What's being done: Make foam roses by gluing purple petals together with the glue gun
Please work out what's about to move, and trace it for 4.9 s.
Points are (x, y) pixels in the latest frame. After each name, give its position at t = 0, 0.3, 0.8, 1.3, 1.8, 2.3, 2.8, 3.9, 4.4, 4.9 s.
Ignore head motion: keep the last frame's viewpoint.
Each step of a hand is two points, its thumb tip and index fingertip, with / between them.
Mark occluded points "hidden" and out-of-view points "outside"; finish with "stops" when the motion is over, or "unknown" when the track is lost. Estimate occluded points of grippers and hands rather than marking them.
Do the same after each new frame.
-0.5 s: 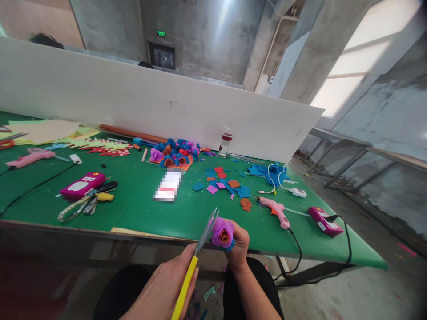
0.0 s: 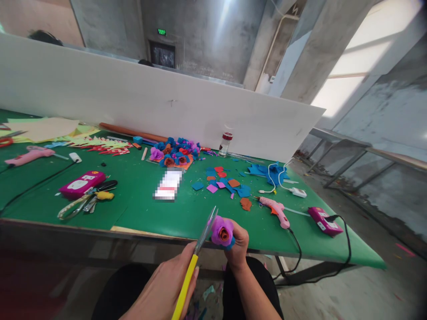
left hand: (198, 268)/(204, 254) (200, 267)/(204, 251) (198, 263)/(201, 248) (197, 261)/(200, 259) (193, 266)/(197, 264) (196, 266)/(198, 266) unknown

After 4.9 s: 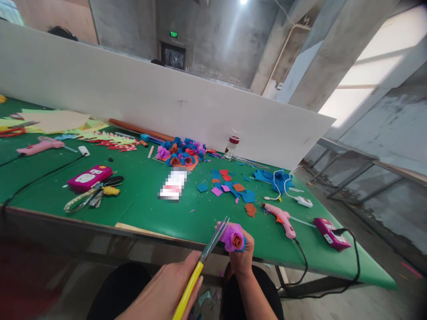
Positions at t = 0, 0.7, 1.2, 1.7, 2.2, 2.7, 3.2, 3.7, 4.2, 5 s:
red and yellow handled scissors: (198, 267) (200, 266) (200, 265) (197, 265) (141, 202) (143, 187) (134, 191) stops
purple foam rose with orange center: (234, 238) (235, 239) (233, 239) (232, 238) (238, 217) (255, 209) (270, 212) (254, 194) (251, 188) (239, 192)
left hand: (202, 282)/(204, 271) (208, 286)/(210, 281) (207, 285)/(211, 282) (205, 278)/(208, 272) (140, 203)/(140, 192) (147, 189)/(138, 186) (184, 209)/(181, 200) (244, 205)/(239, 208) (249, 190)/(247, 190) (247, 204)/(245, 201)
right hand: (227, 234)/(220, 231) (226, 234)/(220, 231) (227, 234)/(220, 231) (227, 234)/(219, 231) (232, 224)/(227, 224) (247, 219)/(244, 221) (269, 224)/(263, 221) (259, 206)/(252, 204) (251, 194)/(248, 195) (240, 205)/(236, 207)

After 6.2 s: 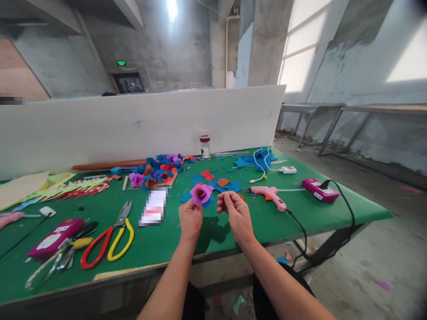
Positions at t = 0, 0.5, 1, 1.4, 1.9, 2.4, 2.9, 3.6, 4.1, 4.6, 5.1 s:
purple foam rose with orange center: (202, 195) (201, 194) (201, 194) (202, 196) (202, 195) (213, 197) stops
right hand: (225, 194)/(218, 196) (222, 199)/(222, 201) (231, 189)/(231, 207) (230, 190)/(231, 210) (225, 195)/(225, 197) (226, 195)/(222, 197) (227, 195)/(228, 202) (226, 198)/(225, 201) (226, 198)/(225, 201) (227, 198)/(227, 200) (228, 199)/(229, 200)

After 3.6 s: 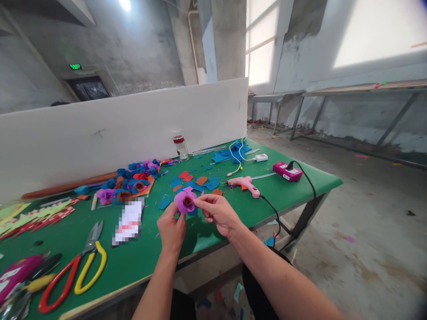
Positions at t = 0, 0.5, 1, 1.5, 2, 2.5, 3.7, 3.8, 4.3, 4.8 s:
right hand: (194, 201)/(196, 204) (194, 201)/(196, 204) (195, 200)/(198, 202) (196, 201)/(201, 202) (195, 202)/(201, 203) (195, 201)/(199, 204) (192, 210)/(194, 209) (192, 209)/(194, 209) (195, 204)/(198, 206) (196, 202)/(197, 205)

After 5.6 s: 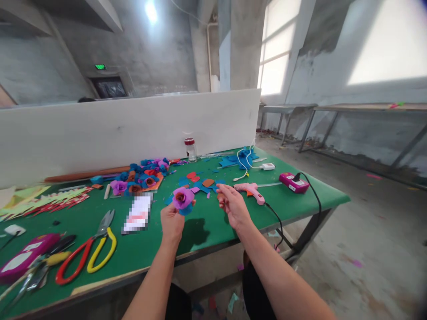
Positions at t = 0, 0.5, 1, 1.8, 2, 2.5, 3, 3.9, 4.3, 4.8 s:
purple foam rose with orange center: (183, 199) (180, 210) (168, 208) (192, 203) (191, 204) (200, 206) (189, 199) (179, 200) stops
pink hot glue gun: (251, 190) (251, 190) (251, 190) (251, 190) (251, 190) (251, 190) (250, 188) (231, 195) (214, 207) (209, 208)
left hand: (189, 203)/(192, 200) (180, 216)/(185, 208) (181, 217)/(185, 213) (201, 217)/(205, 215) (202, 218)/(206, 219) (205, 220)/(206, 219) (198, 210)/(199, 207) (187, 208)/(190, 205) (188, 210)/(191, 205) (190, 211)/(191, 212)
right hand: (219, 186)/(218, 186) (213, 202)/(215, 200) (218, 219)/(218, 219) (208, 211)/(206, 213) (209, 210)/(203, 210) (211, 212)/(206, 209) (256, 192)/(259, 194) (233, 204)/(229, 206) (219, 225)/(217, 227) (213, 225)/(205, 211)

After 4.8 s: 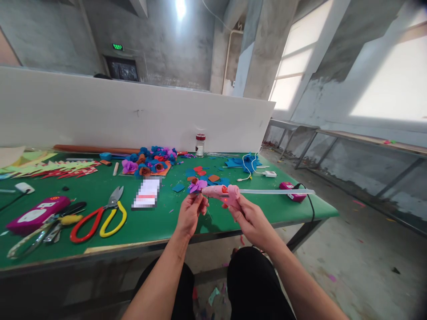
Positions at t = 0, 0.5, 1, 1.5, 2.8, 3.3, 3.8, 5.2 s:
purple foam rose with orange center: (197, 186) (197, 186) (198, 186) (198, 186) (197, 187) (197, 186) (197, 186) (182, 183)
pink hot glue gun: (225, 194) (225, 193) (224, 193) (225, 193) (229, 193) (250, 191) (260, 190) (260, 192)
left hand: (205, 195)/(203, 197) (205, 195)/(204, 198) (205, 195)/(205, 198) (206, 196)/(206, 197) (206, 195)/(205, 197) (204, 195)/(205, 191) (205, 195)/(206, 191) (192, 190)/(192, 188)
right hand: (229, 207)/(221, 196) (228, 206)/(220, 197) (228, 206)/(221, 192) (229, 206)/(222, 191) (232, 201)/(228, 203) (252, 194)/(249, 193) (264, 192)/(266, 194) (209, 185)/(203, 189)

